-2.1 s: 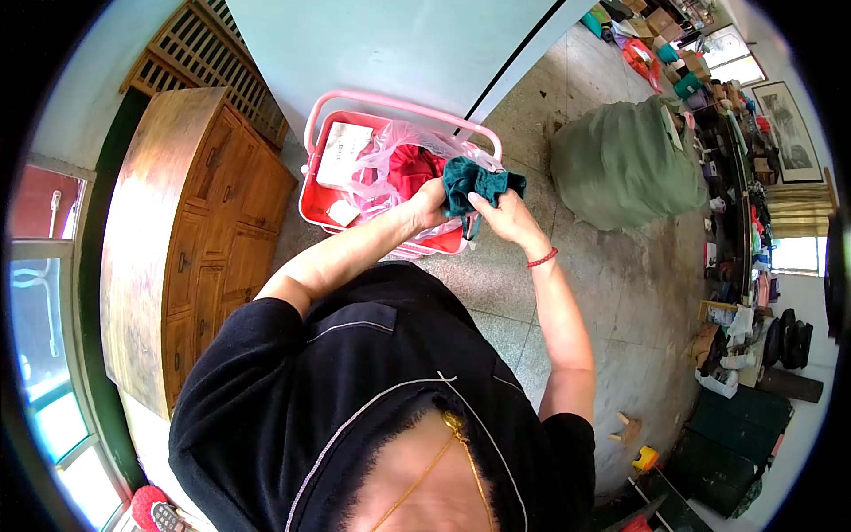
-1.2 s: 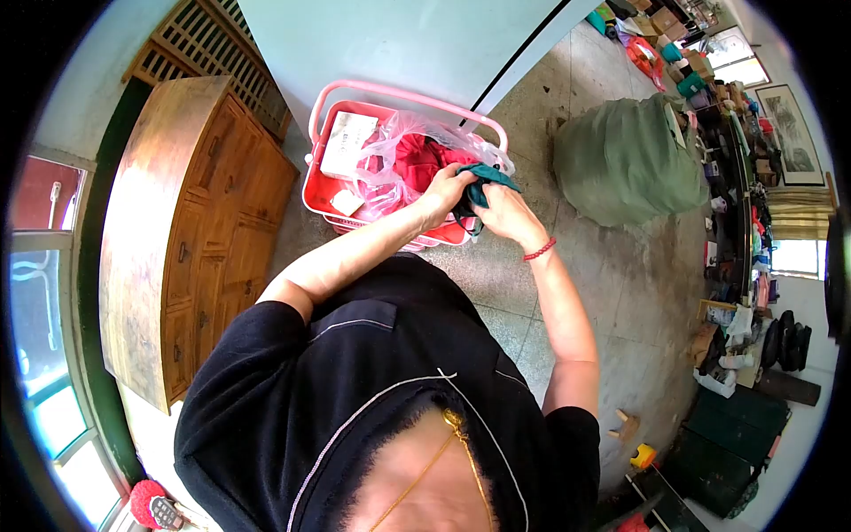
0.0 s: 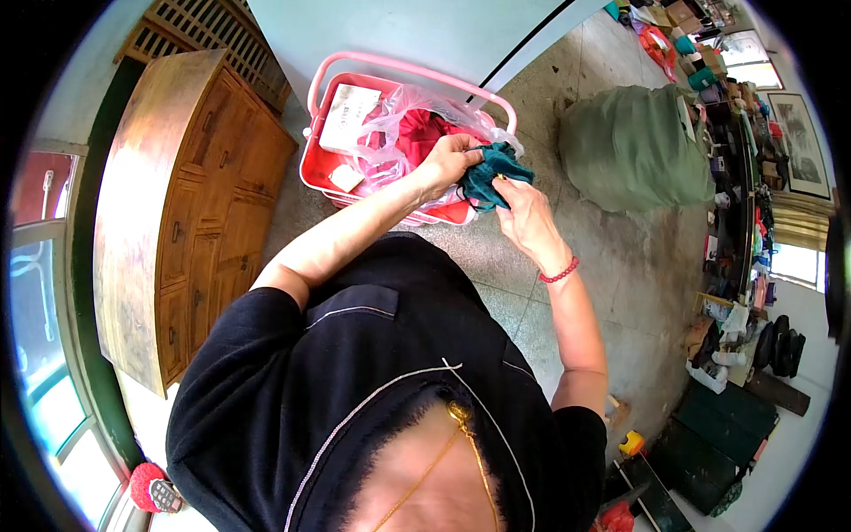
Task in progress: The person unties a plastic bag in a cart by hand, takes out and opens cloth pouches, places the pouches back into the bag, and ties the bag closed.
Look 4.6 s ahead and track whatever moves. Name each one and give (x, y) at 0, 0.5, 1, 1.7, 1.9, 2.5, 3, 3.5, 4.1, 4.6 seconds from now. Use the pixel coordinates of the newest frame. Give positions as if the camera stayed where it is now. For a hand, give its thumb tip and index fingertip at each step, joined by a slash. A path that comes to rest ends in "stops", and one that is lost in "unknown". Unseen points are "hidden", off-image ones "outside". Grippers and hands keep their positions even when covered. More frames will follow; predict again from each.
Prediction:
dark green velvet drawstring pouch: (495, 173) (493, 178) (499, 180) (510, 179) (506, 185) (503, 189) (493, 193) (495, 194) (495, 194) (502, 193)
left hand: (483, 155)/(486, 154) (481, 157)/(491, 159) (487, 155)/(498, 160) (514, 186)/(513, 171) (510, 182)/(512, 179) (503, 191)/(500, 174) (494, 186)/(495, 173) (498, 185)/(496, 168) (495, 187)/(497, 171) (496, 186)/(492, 166)
right hand: (502, 209)/(496, 182) (499, 211)/(495, 184) (520, 219)/(506, 188) (520, 216)/(510, 196) (518, 218)/(509, 199) (514, 218)/(510, 209) (527, 208)/(517, 181) (528, 194)/(521, 181) stops

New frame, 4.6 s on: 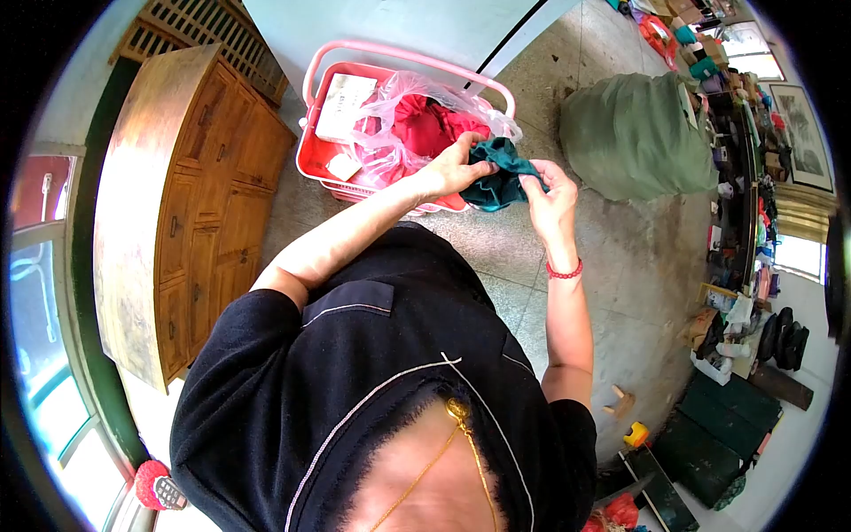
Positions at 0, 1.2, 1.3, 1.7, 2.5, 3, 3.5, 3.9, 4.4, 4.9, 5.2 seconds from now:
dark green velvet drawstring pouch: (500, 176) (502, 159) (497, 158) (496, 156) (490, 173) (395, 154) (361, 173) (337, 172) (340, 161) (354, 145) (352, 146)
left hand: (493, 167)/(489, 148) (487, 158)/(493, 137) (485, 158)/(491, 133) (480, 158)/(478, 136) (450, 174)/(428, 181) (436, 169)/(421, 152) (381, 163)/(378, 164) (359, 162)/(353, 164) (363, 154)/(356, 157) (376, 143)/(375, 137) (377, 149)/(377, 139)
right hand: (524, 175)/(525, 164) (502, 175)/(500, 169) (499, 181)/(496, 182) (504, 166)/(497, 170) (543, 150)/(549, 178) (396, 176)/(411, 188) (439, 109)/(438, 106) (432, 111)/(430, 105) (446, 108)/(443, 107) (457, 107)/(454, 108) (459, 130)/(464, 126)

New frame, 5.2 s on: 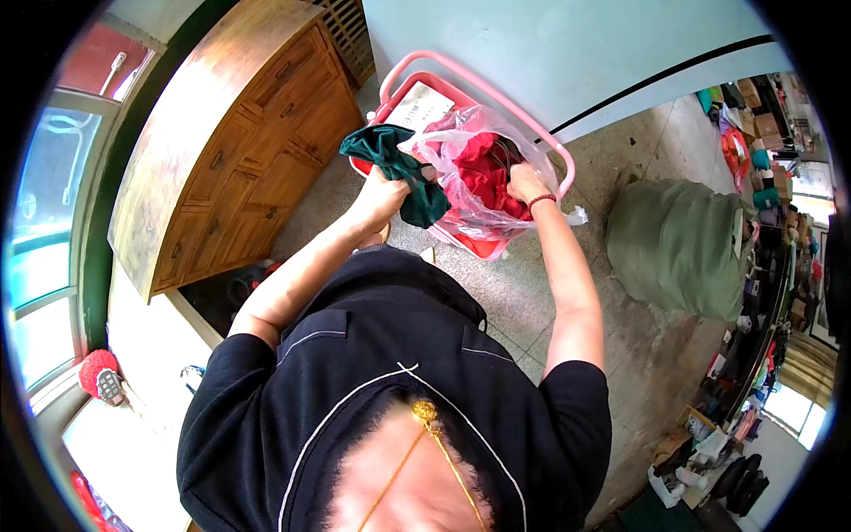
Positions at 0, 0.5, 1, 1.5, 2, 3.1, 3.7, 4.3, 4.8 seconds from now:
dark green velvet drawstring pouch: (399, 168) (399, 171) (472, 147) (507, 185) stops
translucent plastic bag: (484, 176) (479, 176) (487, 196) (485, 181) (468, 184) (460, 189) (483, 186) (475, 182) (491, 178)
bunch of red cloth pouches: (485, 170) (485, 170) (485, 170) (485, 170) (485, 170) (452, 163) (491, 164) (466, 169) (487, 168)
left hand: (423, 177)/(427, 168) (422, 177)/(425, 172) (494, 164)/(497, 157) (444, 158)/(427, 115) (427, 127)/(432, 134) (393, 134)/(408, 128) (424, 144)/(436, 138) (405, 139)/(418, 133) (411, 141)/(426, 135)
right hand: (513, 183)/(519, 180) (510, 165)/(511, 175) (501, 172)/(490, 142) (535, 176)/(534, 162) (497, 208)/(479, 189) (461, 168)/(462, 168) (415, 169)/(430, 135) (494, 177)/(494, 175) (440, 161)/(440, 150)

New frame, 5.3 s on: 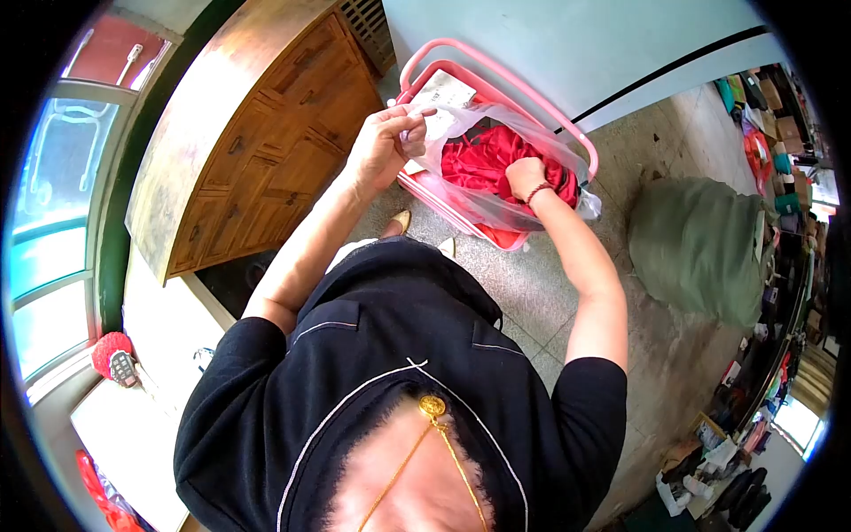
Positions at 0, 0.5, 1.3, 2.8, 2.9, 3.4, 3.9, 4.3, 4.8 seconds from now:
bunch of red cloth pouches: (495, 162) (506, 160) (524, 166) (516, 163) (516, 164) (502, 169) (499, 167) (497, 160) (480, 161)
left hand: (416, 118)/(435, 112) (415, 125)/(430, 118) (419, 125)/(431, 117) (437, 137)/(444, 131) (439, 131)/(447, 126) (424, 115)/(433, 108) (428, 118)/(440, 112) (444, 136)/(447, 133) (453, 133)/(452, 138)
right hand: (518, 178)/(518, 177) (455, 175)/(454, 154) (476, 153)/(471, 139) (467, 120)/(471, 110) (468, 122)/(470, 114) (499, 151)/(500, 152) (501, 156)/(503, 152) (508, 184)/(519, 166) (480, 136)/(485, 133)

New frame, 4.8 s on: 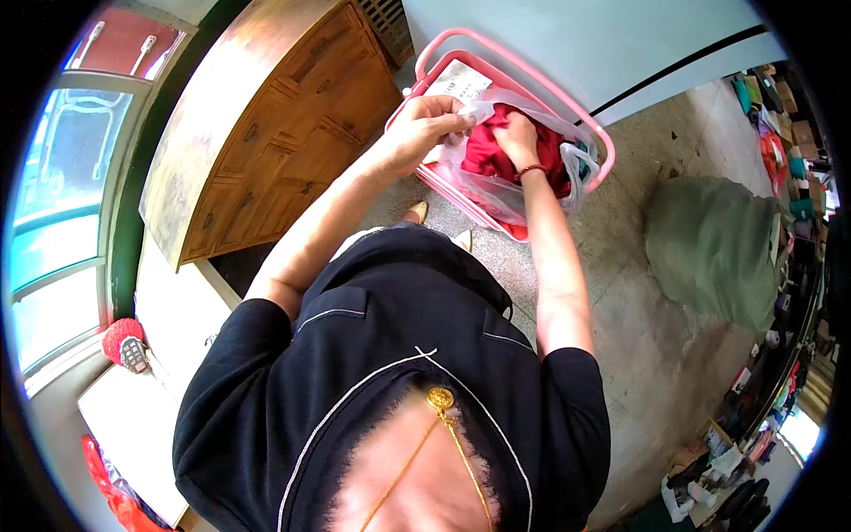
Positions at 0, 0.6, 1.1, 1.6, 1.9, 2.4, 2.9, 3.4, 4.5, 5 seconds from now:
bunch of red cloth pouches: (497, 150) (495, 177) stops
left hand: (471, 118)/(469, 123) (501, 125)/(500, 115) (555, 154)/(567, 121) (551, 190)/(584, 139) (552, 180)/(565, 166) (552, 155)/(553, 148) (524, 172)/(532, 168) (533, 155)/(540, 145) (535, 165)/(547, 155) (528, 165)/(529, 158)
right hand: (498, 125)/(503, 123) (553, 156)/(568, 148) (548, 178)/(562, 161) (565, 175)/(570, 176) (533, 157)/(540, 155) (565, 152)/(560, 142) (553, 146)/(547, 148) (548, 136)/(541, 146) (575, 146)/(574, 140) (531, 173)/(533, 176)

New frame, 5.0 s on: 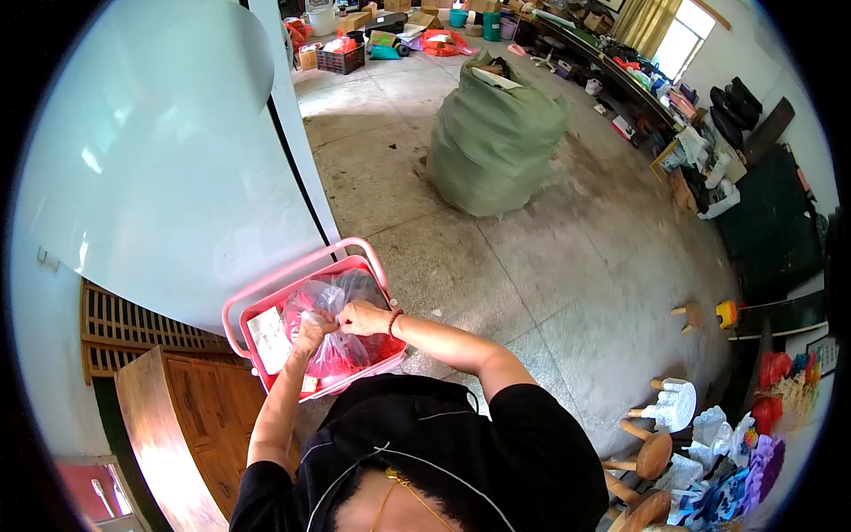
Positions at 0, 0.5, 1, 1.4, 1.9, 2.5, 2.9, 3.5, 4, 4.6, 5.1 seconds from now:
left hand: (336, 323)/(332, 320) (330, 317)/(332, 308) (326, 319)/(320, 321) (325, 353)/(324, 330) (464, 316)/(460, 284) (575, 183)/(569, 155) (632, 162)/(632, 144) (627, 112)/(624, 102) (635, 89)/(633, 82) (611, 62)/(607, 57) (596, 43)/(593, 40)
right hand: (341, 325)/(346, 324) (334, 309)/(327, 305) (333, 310)/(331, 307) (345, 312)/(343, 305) (536, 314)/(555, 297) (626, 226)/(646, 222) (658, 203)/(674, 207) (651, 129)/(658, 125) (649, 107)/(656, 107) (620, 66)/(622, 63) (604, 48)/(607, 46)

